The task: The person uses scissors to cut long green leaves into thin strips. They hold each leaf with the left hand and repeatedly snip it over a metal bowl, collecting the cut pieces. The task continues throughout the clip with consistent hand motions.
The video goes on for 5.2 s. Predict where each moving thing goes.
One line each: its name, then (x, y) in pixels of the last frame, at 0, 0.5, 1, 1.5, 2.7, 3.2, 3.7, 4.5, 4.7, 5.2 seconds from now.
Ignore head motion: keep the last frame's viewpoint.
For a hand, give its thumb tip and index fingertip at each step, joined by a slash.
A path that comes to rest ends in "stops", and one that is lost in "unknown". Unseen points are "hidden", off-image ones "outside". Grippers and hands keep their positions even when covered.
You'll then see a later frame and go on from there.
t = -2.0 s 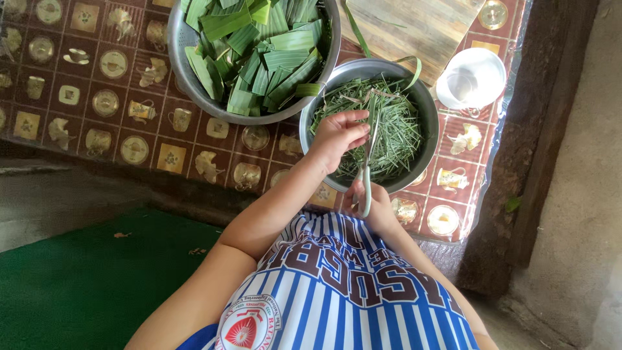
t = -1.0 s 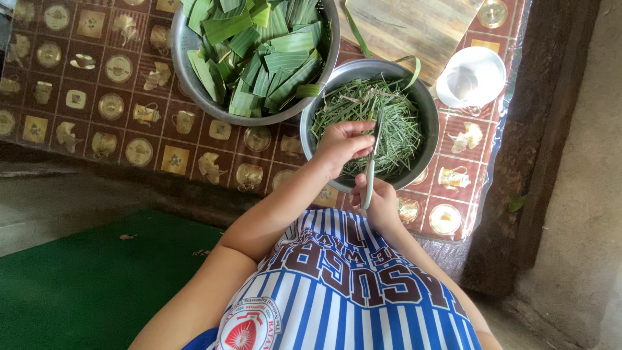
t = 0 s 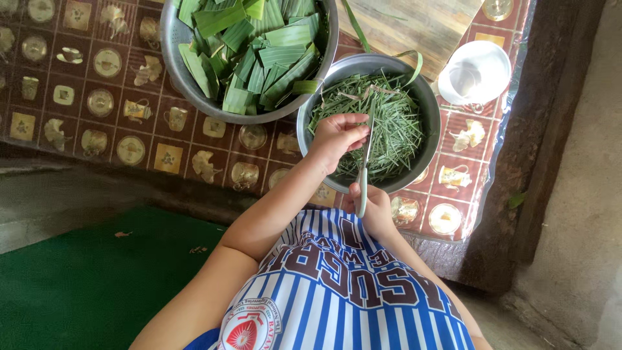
scissors with pale green handles: (364, 169) (370, 166) (378, 163) (385, 164) (370, 168) stops
short light green leaf piece: (304, 87) (304, 87) (304, 87) (309, 85) (368, 117) (370, 116) (374, 118) (375, 123) (375, 124) (375, 118)
left hand: (366, 129)/(367, 119) (370, 139)/(373, 128) (355, 130)/(358, 123) (304, 94)/(307, 76) (370, 126)/(371, 109) (372, 127)/(376, 109) (373, 129)/(376, 109) (375, 135)/(380, 114) (376, 135)/(380, 115) (374, 128)/(378, 108)
right hand: (354, 183)/(347, 200) (360, 178)/(353, 194) (365, 174)/(360, 192) (369, 179)/(364, 192) (363, 190)/(351, 199) (359, 189)/(354, 204) (369, 186)/(354, 192) (363, 183)/(354, 199) (361, 184)/(354, 201) (364, 186)/(350, 198)

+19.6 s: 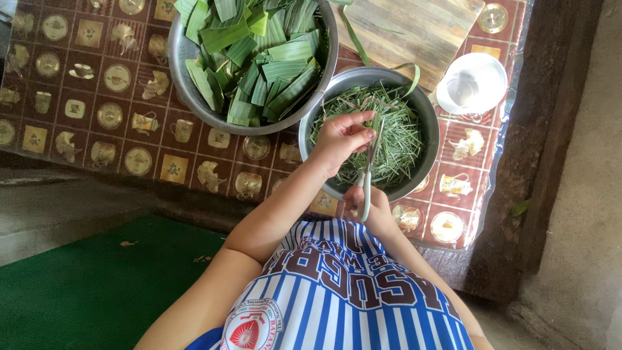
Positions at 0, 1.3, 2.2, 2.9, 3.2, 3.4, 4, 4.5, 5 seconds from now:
scissors with pale green handles: (367, 172) (376, 170) (371, 173) (369, 179) (368, 178) (367, 178) (377, 169) (369, 175) (389, 170)
long dark green ribbed leaf piece: (284, 71) (284, 71) (316, 80) (357, 111) (359, 109) (362, 110) (371, 140) (356, 110) (353, 140)
left hand: (372, 133)/(374, 113) (341, 130)/(342, 117) (314, 102)/(311, 92) (362, 131)/(364, 125) (366, 134)/(365, 125) (367, 134)/(367, 123) (372, 162)/(375, 148) (361, 136)/(363, 124) (340, 161)/(359, 138)
right hand: (358, 187)/(348, 198) (359, 184)/(354, 199) (358, 193)/(360, 203) (357, 198)/(357, 208) (357, 195)/(356, 209) (355, 196)/(356, 211) (364, 182)/(362, 199) (361, 191)/(357, 205) (385, 190)/(385, 201)

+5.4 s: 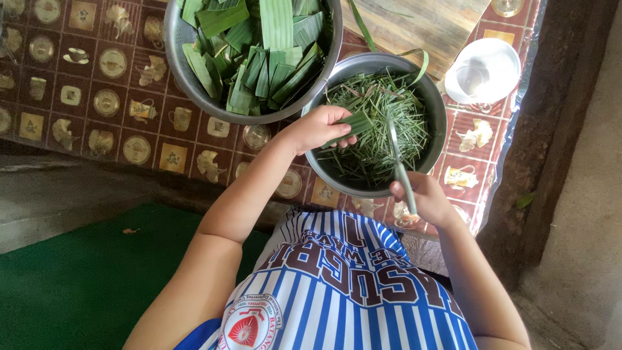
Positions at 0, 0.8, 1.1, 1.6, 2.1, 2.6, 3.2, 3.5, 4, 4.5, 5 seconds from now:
scissors with pale green handles: (398, 163) (383, 168) (387, 167) (384, 166) (386, 167) (374, 171) (372, 171) (373, 170) (375, 166) (378, 159) (367, 165)
long dark green ribbed leaf piece: (348, 129) (346, 135) (350, 137) (360, 131) (360, 124) (362, 104) (370, 100) (373, 106) (374, 118) (377, 126) (365, 102)
left hand: (352, 128)/(357, 131) (361, 135)/(361, 140) (358, 137)/(363, 139) (367, 132)/(372, 122) (362, 123)/(368, 114) (368, 124)/(368, 108) (373, 122)/(373, 105) (375, 128)/(377, 112) (375, 140)/(378, 120) (374, 145)/(377, 132) (367, 124)/(366, 113)
right hand: (390, 185)/(394, 192) (381, 191)/(384, 199) (384, 189)/(387, 201) (378, 183)/(371, 197) (382, 183)/(368, 195) (363, 189)/(359, 201) (359, 188)/(357, 203) (360, 188)/(358, 202) (361, 183)/(359, 198) (366, 175)/(360, 189) (358, 181)/(347, 192)

